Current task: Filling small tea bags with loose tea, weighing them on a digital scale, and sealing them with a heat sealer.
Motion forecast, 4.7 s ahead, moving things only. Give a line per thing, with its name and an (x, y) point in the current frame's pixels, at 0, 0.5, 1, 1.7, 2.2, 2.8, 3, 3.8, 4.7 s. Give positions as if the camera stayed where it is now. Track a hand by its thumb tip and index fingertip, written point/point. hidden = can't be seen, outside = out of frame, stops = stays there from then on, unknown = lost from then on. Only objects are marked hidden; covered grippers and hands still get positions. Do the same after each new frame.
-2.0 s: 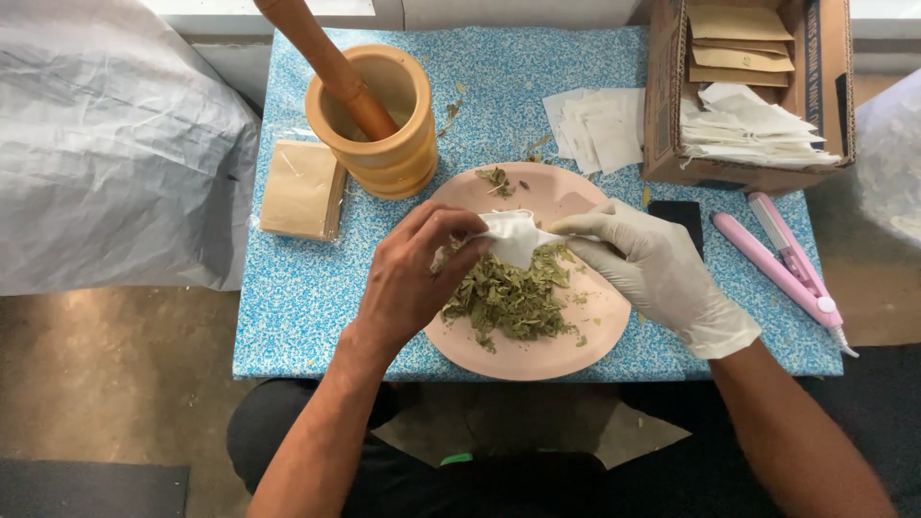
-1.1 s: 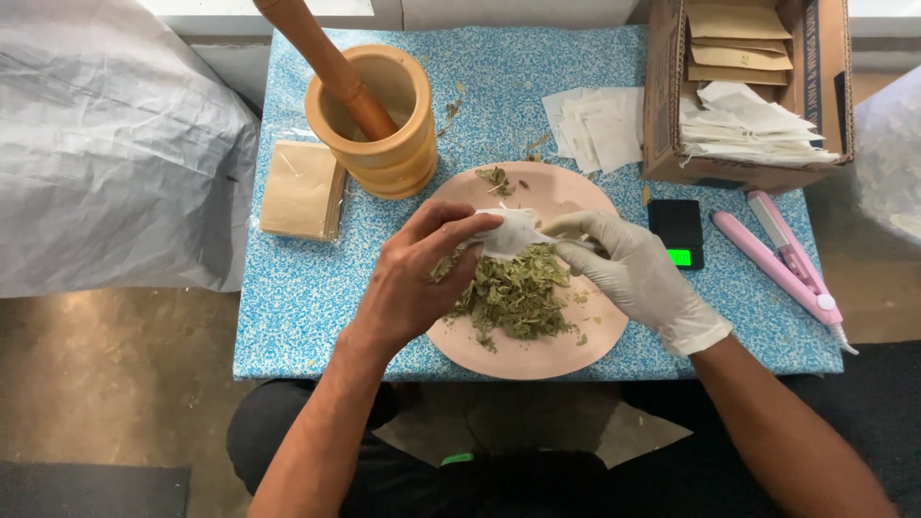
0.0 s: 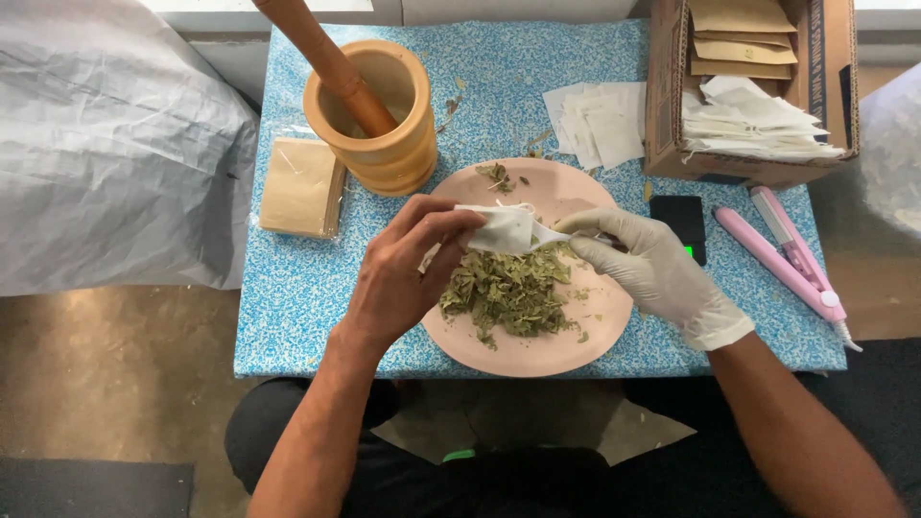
white filled tea bag: (501, 229) (480, 215) (498, 211) (549, 271) (689, 207) (689, 217) stops
white plastic spoon: (564, 237) (574, 230) (577, 262) (582, 268) stops
left hand: (463, 233)/(482, 218) (437, 211)/(458, 178) (467, 224)/(467, 185) (525, 272)/(536, 244) (497, 247)/(496, 198) (489, 238)/(487, 195) (481, 235)/(480, 193) (474, 230)/(475, 188) (472, 229)/(471, 185)
right hand: (572, 244)/(562, 224) (596, 236)/(585, 217) (591, 269)/(584, 257) (560, 295)/(556, 250) (702, 225)/(716, 202) (779, 197)/(776, 184) (789, 211)/(808, 187) (790, 216)/(778, 202) (737, 237)/(716, 216)

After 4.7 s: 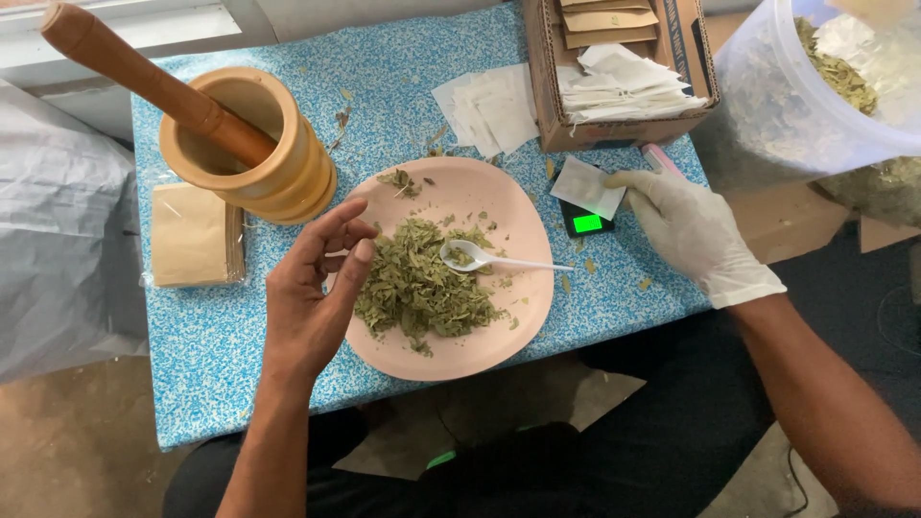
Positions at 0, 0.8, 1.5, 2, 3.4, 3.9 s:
white filled tea bag: (589, 189) (593, 196) (426, 231) (440, 243) (406, 234) (382, 213)
pink heat sealer: (661, 164) (661, 164) (661, 164) (661, 164) (665, 195) (586, 112)
left hand: (367, 246)/(357, 201) (412, 262)/(417, 225) (414, 265)/(431, 240) (420, 255)/(429, 236) (378, 249)/(389, 228) (356, 230)/(368, 208)
right hand: (634, 198)/(613, 181) (644, 178)/(614, 185) (462, 228)/(452, 193) (458, 215)/(451, 199) (664, 218)/(676, 163) (596, 134)/(580, 64)

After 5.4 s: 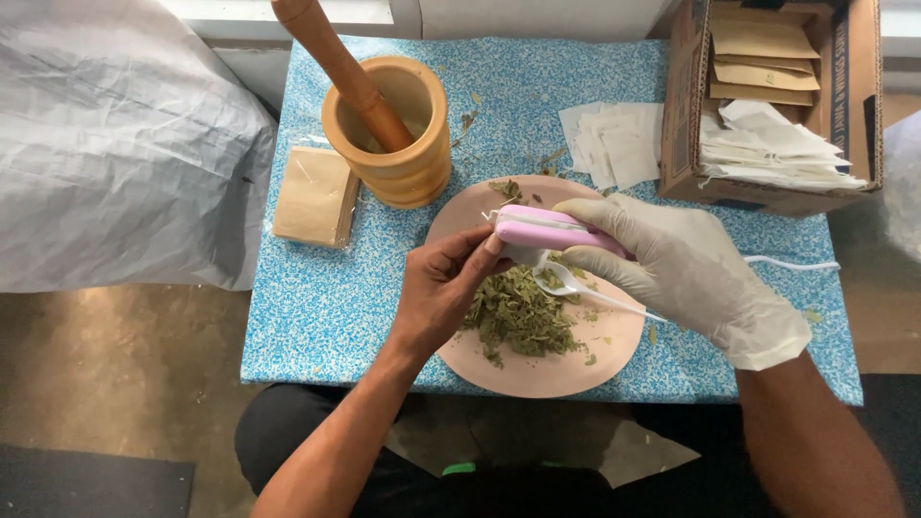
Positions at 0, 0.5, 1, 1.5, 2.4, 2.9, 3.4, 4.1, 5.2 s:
left hand: (499, 250)/(508, 225) (500, 249)/(510, 225) (509, 260)/(500, 217) (511, 260)/(503, 215) (511, 261)/(515, 236) (515, 256)/(519, 241) (522, 264)/(524, 245) (521, 258)/(524, 244) (521, 255)/(521, 237)
right hand: (573, 263)/(560, 210) (571, 261)/(558, 213) (570, 265)/(558, 215) (569, 264)/(555, 218) (568, 246)/(541, 232) (565, 240)/(549, 217) (566, 235)/(548, 211) (551, 244)/(542, 204) (551, 254)/(549, 209)

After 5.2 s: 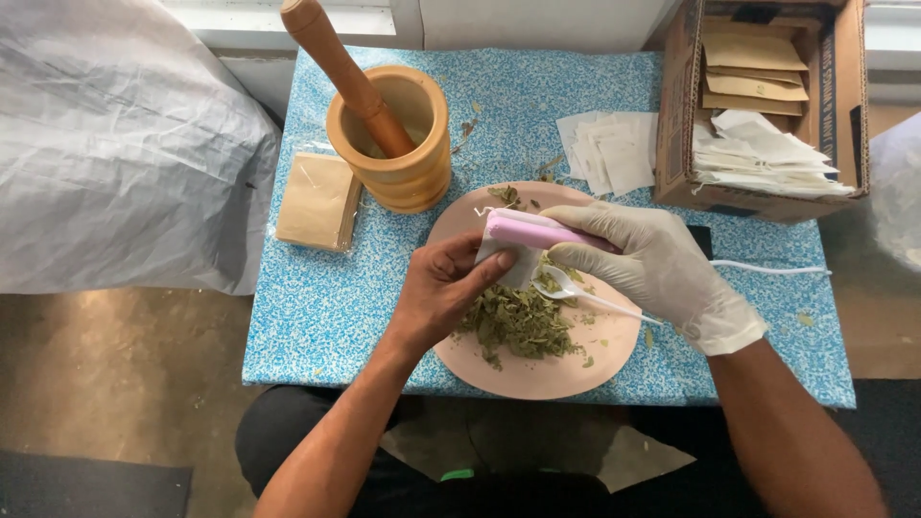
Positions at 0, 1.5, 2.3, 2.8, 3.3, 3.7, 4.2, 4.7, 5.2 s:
white filled tea bag: (508, 255) (511, 257) (515, 258) (527, 266) (532, 280) (519, 262) (482, 247) (475, 251) (482, 258)
pink heat sealer: (560, 236) (562, 238) (563, 241) (572, 249) (580, 271) (625, 262) (788, 256) (792, 280) (784, 283)
left hand: (518, 257)/(519, 240) (525, 264)/(526, 243) (510, 247)/(514, 242) (517, 254)/(523, 249) (525, 276)/(526, 269) (510, 266)/(510, 261) (474, 251)/(476, 236) (468, 254)/(469, 247) (475, 263)/(476, 257)
right hand: (548, 256)/(545, 213) (548, 254)/(548, 205) (550, 259)/(548, 211) (561, 258)/(553, 223) (564, 274)/(557, 241) (606, 281)/(607, 231) (779, 278)/(787, 236) (776, 295)/(802, 279) (770, 300)/(801, 270)

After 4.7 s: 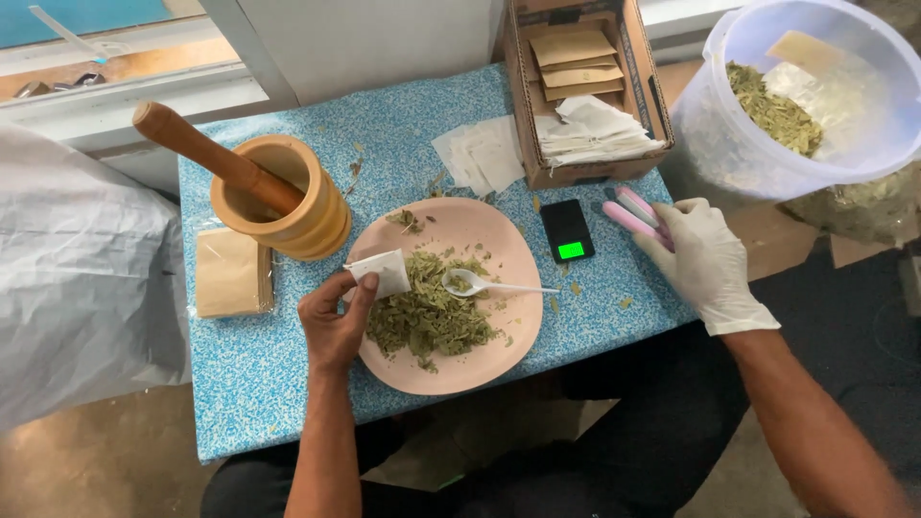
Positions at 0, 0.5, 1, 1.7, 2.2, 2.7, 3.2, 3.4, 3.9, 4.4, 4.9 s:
white filled tea bag: (378, 275) (386, 279) (386, 279) (375, 287) (375, 285) (384, 285) (394, 273) (415, 237) (567, 71) (556, 117) (561, 132)
pink heat sealer: (645, 223) (642, 227) (635, 228) (606, 249) stops
right hand: (637, 238)/(653, 220) (637, 244)/(653, 213) (623, 246)/(648, 210) (377, 293)/(356, 290) (370, 293)/(345, 280) (385, 282)/(386, 271) (396, 263)/(397, 254) (428, 225)/(423, 221) (589, 54)/(597, 56) (551, 105)/(571, 98) (553, 137)/(573, 140)

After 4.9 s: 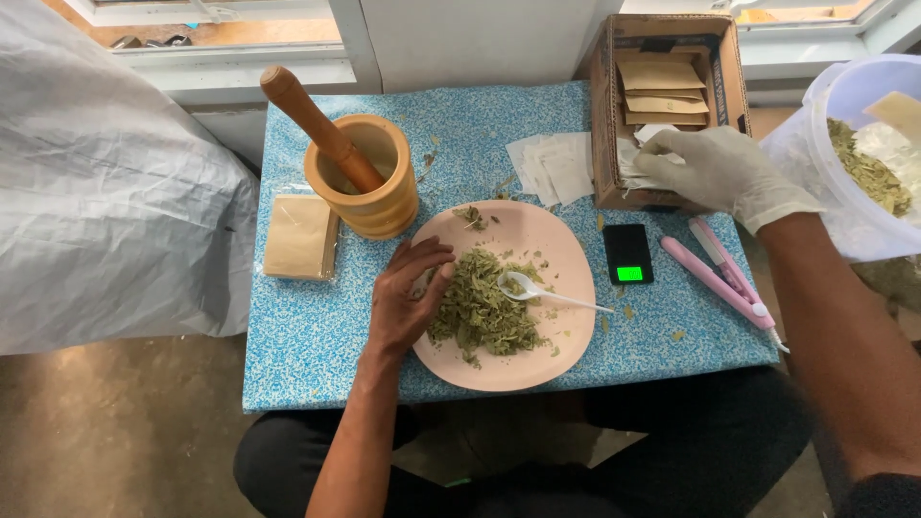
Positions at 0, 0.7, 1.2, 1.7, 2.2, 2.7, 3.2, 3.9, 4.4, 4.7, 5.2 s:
white empty tea bag: hidden hidden hidden hidden (558, 173) (556, 170) (536, 167) (469, 239) (473, 259) (484, 263) (470, 256)
left hand: (452, 270)/(454, 258) (443, 264)/(450, 255) (436, 263)/(448, 256) (432, 257)/(446, 254) (431, 255)/(447, 253) (431, 253)/(446, 253) (449, 257)/(451, 242) (456, 249)/(455, 251) (461, 248)/(463, 268) (454, 248)/(458, 256) (473, 268)/(466, 250)
right hand: (641, 158)/(656, 166) (643, 151)/(673, 178) (632, 134)/(632, 123) (566, 173)/(572, 160) (568, 178)/(569, 175) (572, 154)/(577, 153) (543, 156)/(542, 147) (480, 230)/(469, 185) (472, 272)/(471, 257) (474, 267)/(485, 262) (468, 268)/(468, 255)

